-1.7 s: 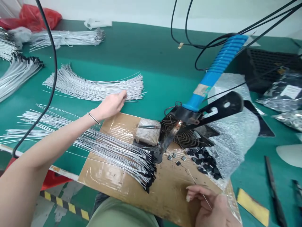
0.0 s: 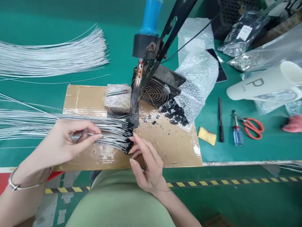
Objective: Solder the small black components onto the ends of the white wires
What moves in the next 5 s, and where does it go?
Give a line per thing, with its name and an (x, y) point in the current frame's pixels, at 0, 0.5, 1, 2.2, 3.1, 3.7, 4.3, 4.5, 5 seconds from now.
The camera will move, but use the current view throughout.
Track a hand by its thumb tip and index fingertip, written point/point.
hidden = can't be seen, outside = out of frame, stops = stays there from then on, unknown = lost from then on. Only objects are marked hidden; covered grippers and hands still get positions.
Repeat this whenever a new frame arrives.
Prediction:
thin solder wire: (153, 173) (150, 154) (148, 157) (151, 138) (153, 140) (151, 138) stops
pair of white wires: (42, 112) (47, 115) (53, 128) (67, 118) (74, 116) stops
left hand: (100, 137)/(100, 139) (106, 138)/(104, 142) (113, 147)/(118, 137) (122, 131)/(121, 135) (125, 129)/(124, 135) stops
right hand: (132, 160)/(134, 134) (138, 146)/(132, 146) (131, 145)/(130, 153) (145, 126)/(131, 132) (132, 131)/(128, 129) (132, 130)/(130, 131) stops

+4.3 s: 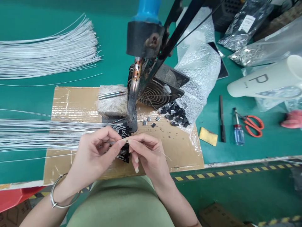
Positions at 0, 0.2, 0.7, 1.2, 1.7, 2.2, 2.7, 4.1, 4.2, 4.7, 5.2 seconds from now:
thin solder wire: (154, 148) (153, 148) (153, 148) (152, 146) (151, 148) (152, 149) (155, 149) (170, 150) (171, 149) (172, 145) (168, 150)
small black component: (153, 125) (153, 125) (153, 125) (153, 125) (153, 125) (153, 125) (153, 125) (153, 125) (154, 125) (154, 129) (142, 138)
left hand: (123, 139)/(119, 148) (123, 139)/(121, 147) (123, 140)/(120, 146) (122, 138)/(120, 143) (121, 138)/(119, 143) (121, 139)/(120, 143) (122, 141)/(121, 147) (122, 139)/(123, 139) stops
right hand: (130, 142)/(128, 144) (130, 141)/(127, 142) (130, 139)/(127, 142) (130, 139)/(127, 141) (130, 139)/(126, 139) (129, 141)/(126, 141) (129, 142)/(128, 144) (154, 126)/(155, 125) (155, 126)/(155, 125) (153, 131)/(155, 130) (144, 135)/(144, 136)

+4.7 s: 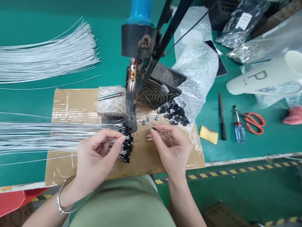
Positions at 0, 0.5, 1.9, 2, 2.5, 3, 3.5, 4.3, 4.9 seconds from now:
thin solder wire: (172, 144) (167, 149) (158, 152) (158, 152) (153, 149) stops
pair of white wires: (62, 132) (63, 131) (65, 130) (65, 129) (64, 126) (64, 124) stops
small black component: (153, 129) (142, 138) (128, 133) (128, 131) (126, 124) stops
left hand: (121, 139)/(122, 140) (121, 138)/(120, 139) (125, 134)/(125, 140) (125, 133)/(124, 138) (123, 127)/(122, 130) (122, 123)/(121, 127) stops
right hand: (152, 130)/(155, 130) (143, 135)/(143, 136) (147, 136)/(148, 118) (145, 137)/(142, 129) (136, 134)/(142, 142) (135, 131)/(143, 141) (137, 131)/(143, 140) (135, 131)/(141, 139) (134, 132)/(140, 141)

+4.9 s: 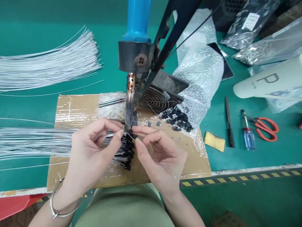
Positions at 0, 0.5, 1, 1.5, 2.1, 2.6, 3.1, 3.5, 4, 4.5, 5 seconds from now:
thin solder wire: (153, 159) (153, 159) (152, 160) (152, 160) (153, 160) (152, 161) (151, 161) (151, 165) stops
right hand: (135, 141)/(141, 151) (136, 142)/(141, 151) (136, 142)/(140, 151) (136, 141)/(139, 150) (135, 141)/(138, 149) (134, 141)/(136, 149) (133, 142)/(134, 148) stops

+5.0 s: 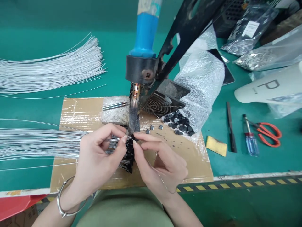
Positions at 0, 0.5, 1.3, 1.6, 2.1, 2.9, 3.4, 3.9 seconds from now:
thin solder wire: (153, 168) (153, 168) (178, 134) (195, 143) (211, 154) (206, 153) (186, 169) (159, 190)
pair of white wires: hidden hidden hidden hidden hidden outside (3, 114) (50, 142)
left hand: (125, 138)/(126, 143) (125, 138)/(126, 143) (122, 140)/(122, 146) (121, 147)/(125, 147) (74, 88)/(76, 90) outside unknown
right hand: (137, 145)/(137, 151) (137, 144)/(136, 148) (176, 135)/(170, 141) (218, 139)/(184, 130) (226, 142)/(197, 148) (229, 148)/(192, 142) (205, 154)/(181, 163) (131, 188)/(135, 190)

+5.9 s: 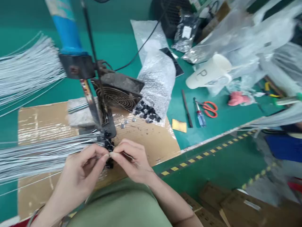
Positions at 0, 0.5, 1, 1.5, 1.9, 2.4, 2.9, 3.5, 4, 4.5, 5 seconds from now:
thin solder wire: (132, 158) (137, 145) (132, 146) (129, 147) (126, 152) stops
pair of white wires: (47, 158) (30, 160) (32, 159) (22, 161) (22, 159) (27, 160) (27, 159) (26, 158) (25, 158) stops
left hand: (107, 157)/(108, 160) (99, 151)/(100, 157) (101, 155)/(101, 161) (97, 152)/(98, 158) (97, 151)/(100, 155) (99, 153)/(99, 158) (100, 152)/(100, 159) (98, 151)/(99, 156) (97, 150)/(98, 154) stops
right hand: (109, 157)/(112, 163) (139, 135)/(125, 148) (106, 150)/(113, 163) (115, 141)/(111, 148) (105, 149)/(100, 149) (104, 150)/(103, 151) (105, 149)/(105, 152) (105, 147)/(104, 150) (105, 145)/(102, 147) (102, 149)/(102, 149) (102, 149)/(102, 148)

